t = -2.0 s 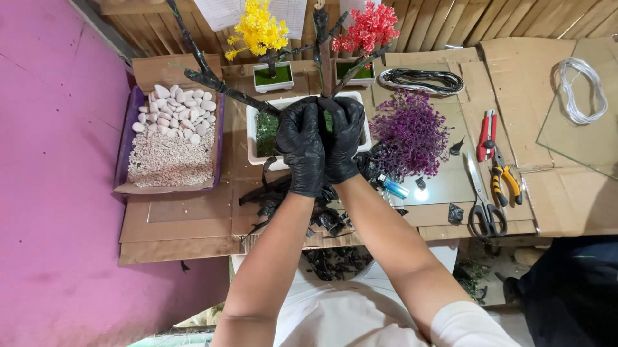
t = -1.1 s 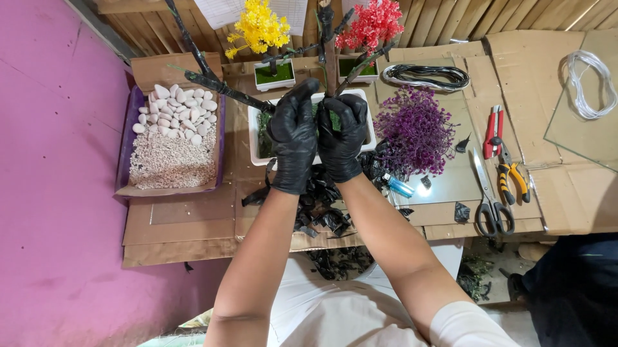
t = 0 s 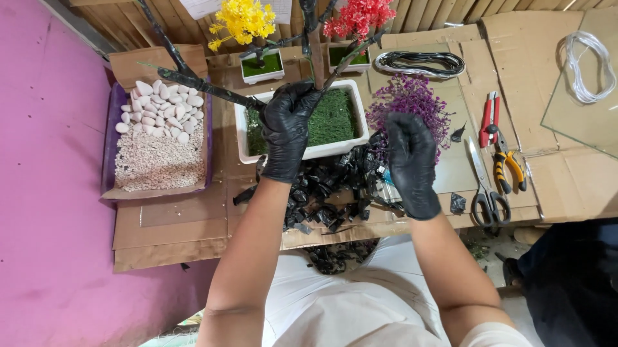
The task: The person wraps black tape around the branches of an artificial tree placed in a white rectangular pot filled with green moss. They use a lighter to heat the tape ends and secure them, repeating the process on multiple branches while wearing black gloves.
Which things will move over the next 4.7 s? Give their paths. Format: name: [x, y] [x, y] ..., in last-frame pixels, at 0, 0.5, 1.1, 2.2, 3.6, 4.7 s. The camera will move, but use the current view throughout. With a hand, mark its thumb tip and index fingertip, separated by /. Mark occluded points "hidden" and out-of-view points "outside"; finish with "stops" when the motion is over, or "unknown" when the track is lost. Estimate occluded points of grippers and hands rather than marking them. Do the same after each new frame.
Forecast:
blue lighter: [387, 176] [389, 177] [362, 92] [355, 106] [322, 129] [342, 101]
right hand: [382, 125]/[386, 119] [387, 178]/[388, 166] [329, 93]/[338, 71] [341, 102]/[342, 102] [310, 134]/[326, 92] [322, 105]/[335, 86]

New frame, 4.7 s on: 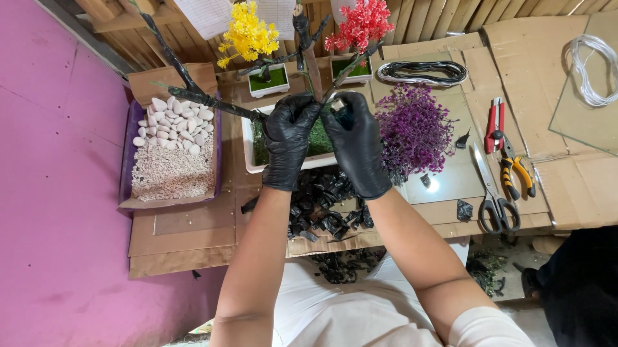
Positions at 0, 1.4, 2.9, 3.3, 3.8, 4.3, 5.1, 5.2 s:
blue lighter: [341, 111] [344, 121] [340, 121] [333, 122] [348, 125] [372, 151] [339, 113] [339, 112]
left hand: [317, 99]/[310, 95] [313, 110]/[314, 101] [318, 101]/[311, 98] [316, 101]/[310, 98] [322, 98]/[317, 100] [284, 183]/[295, 181] [310, 112]/[306, 92] [307, 111]/[303, 92]
right hand: [322, 116]/[334, 97] [320, 122]/[327, 107] [326, 118]/[325, 121] [318, 125]/[327, 116] [323, 124]/[338, 116] [355, 160]/[362, 143] [325, 119]/[335, 113] [325, 117]/[332, 111]

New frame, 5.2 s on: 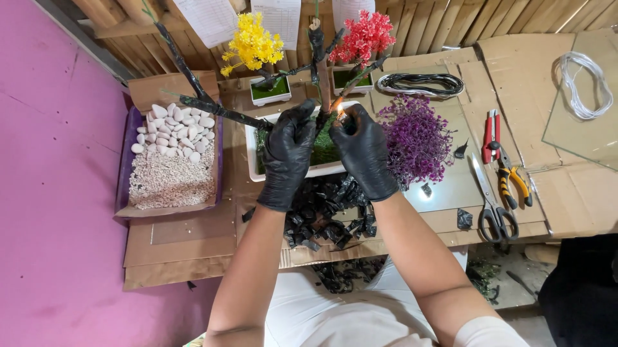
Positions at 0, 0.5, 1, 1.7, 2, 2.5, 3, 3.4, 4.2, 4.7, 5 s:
blue lighter: [345, 120] [343, 127] [349, 117] [371, 111] [357, 128] [348, 132] [349, 127] [350, 110] [347, 129] [335, 129] [339, 119]
left hand: [314, 120]/[311, 101] [313, 121]/[312, 102] [318, 115]/[317, 111] [323, 112]/[321, 108] [326, 112]/[321, 108] [326, 112]/[320, 108] [327, 111]/[320, 108] [324, 110]/[320, 106] [322, 113]/[320, 109] stops
right hand: [332, 126]/[338, 120] [319, 134]/[332, 129] [316, 114]/[327, 107] [346, 107]/[351, 109] [342, 123]/[343, 124] [329, 131]/[334, 127] [323, 118]/[338, 112] [331, 105]/[337, 118] [333, 124]/[333, 133] [313, 126]/[322, 124] [315, 110]/[328, 112]

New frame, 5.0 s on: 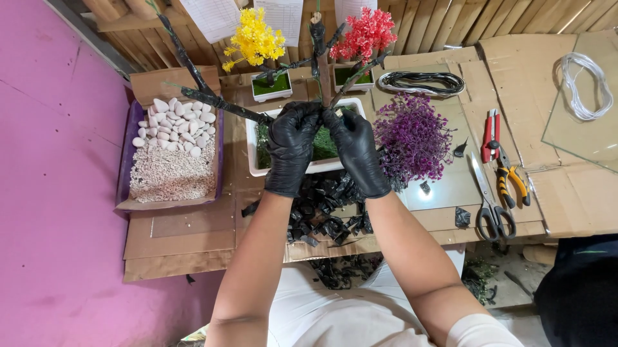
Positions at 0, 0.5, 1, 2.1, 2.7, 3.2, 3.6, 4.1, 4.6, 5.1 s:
blue lighter: [339, 115] [347, 113] [346, 126] [404, 163] [354, 125] [345, 120] [352, 114] [365, 99] [355, 128] [347, 116]
left hand: [320, 111]/[320, 109] [319, 110]/[318, 107] [320, 109]/[318, 103] [323, 139]/[305, 117] [299, 214]/[292, 199] [300, 211]/[291, 196] [297, 212]/[290, 197] [297, 213]/[291, 199] [298, 211]/[294, 200] [299, 212]/[296, 201]
right hand: [315, 105]/[328, 108] [339, 109]/[336, 119] [328, 130]/[336, 128] [390, 170]/[396, 155] [342, 128]/[354, 119] [334, 122]/[345, 119] [330, 120]/[345, 117] [333, 106]/[349, 101] [338, 128]/[346, 126] [330, 112]/[339, 108]

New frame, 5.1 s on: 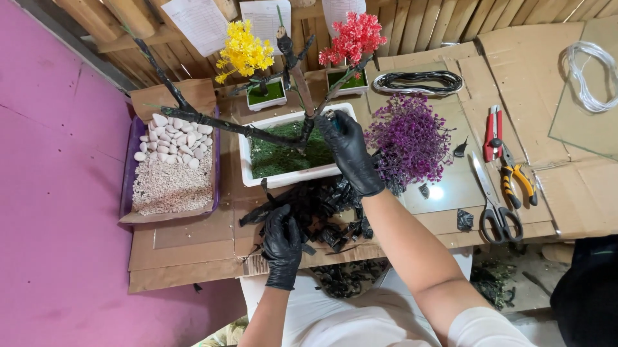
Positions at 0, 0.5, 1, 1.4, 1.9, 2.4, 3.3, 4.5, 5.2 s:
blue lighter: [333, 120] [334, 121] [327, 130] [323, 125] [319, 116] [343, 107] [331, 132] [326, 113] [324, 113]
left hand: [291, 219]/[287, 207] [291, 219]/[286, 208] [290, 219]/[284, 209] [288, 206]/[285, 194] [304, 116]/[303, 111] [306, 117]/[303, 118] [302, 115]/[299, 117] stops
right hand: [315, 118]/[326, 113] [311, 121]/[322, 114] [310, 120]/[316, 117] [308, 117]/[312, 117] [303, 118]/[305, 114] [315, 111]/[324, 104] [320, 131]/[323, 128] [297, 113]/[315, 111] [306, 113]/[313, 125]

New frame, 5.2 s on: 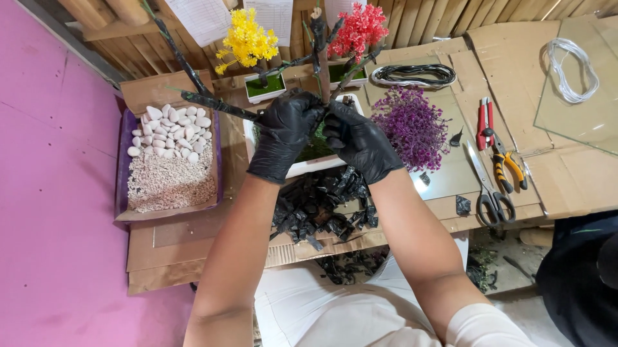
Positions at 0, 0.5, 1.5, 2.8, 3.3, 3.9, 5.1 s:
blue lighter: [348, 102] [384, 162] [396, 176] stops
left hand: [321, 106]/[319, 110] [328, 108]/[324, 108] [276, 207]/[284, 203] [271, 206]/[272, 206] [266, 211]/[275, 206] [262, 208]/[269, 203] [278, 193]/[260, 186]
right hand: [329, 102]/[335, 114] [365, 170]/[371, 160] [386, 187]/[389, 172] [393, 185]/[393, 170] [395, 182]/[392, 170] [410, 176]/[403, 170] [411, 176]/[404, 172]

